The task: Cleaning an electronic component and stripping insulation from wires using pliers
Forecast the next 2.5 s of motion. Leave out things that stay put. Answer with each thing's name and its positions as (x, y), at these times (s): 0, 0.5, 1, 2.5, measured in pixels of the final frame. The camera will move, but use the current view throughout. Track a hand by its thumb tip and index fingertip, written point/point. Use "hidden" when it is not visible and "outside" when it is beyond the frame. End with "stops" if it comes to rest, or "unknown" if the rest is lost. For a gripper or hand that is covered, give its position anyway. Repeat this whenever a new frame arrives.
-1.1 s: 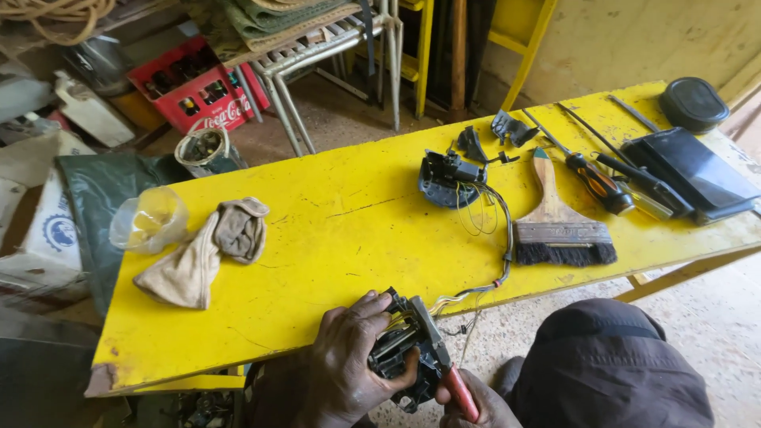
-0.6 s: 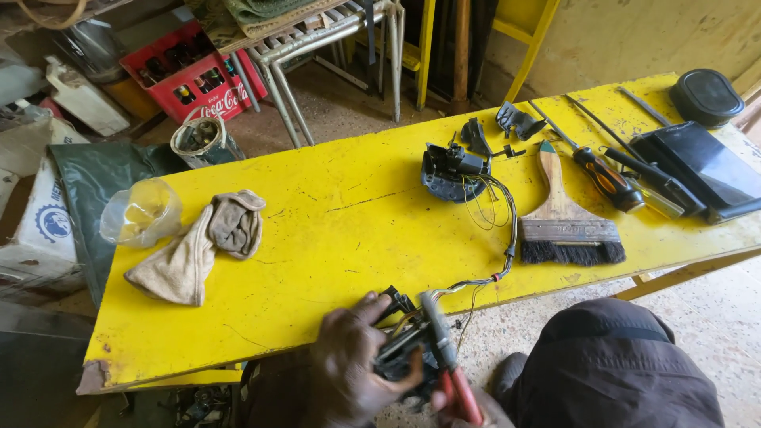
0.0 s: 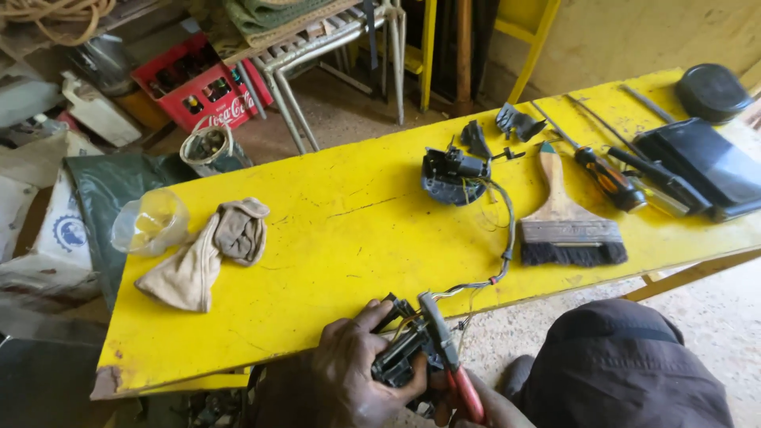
black electronic component with wires: (402, 348) (410, 363) (410, 352) (413, 352)
right hand: (452, 391)/(431, 376) (455, 408)/(447, 393) unknown

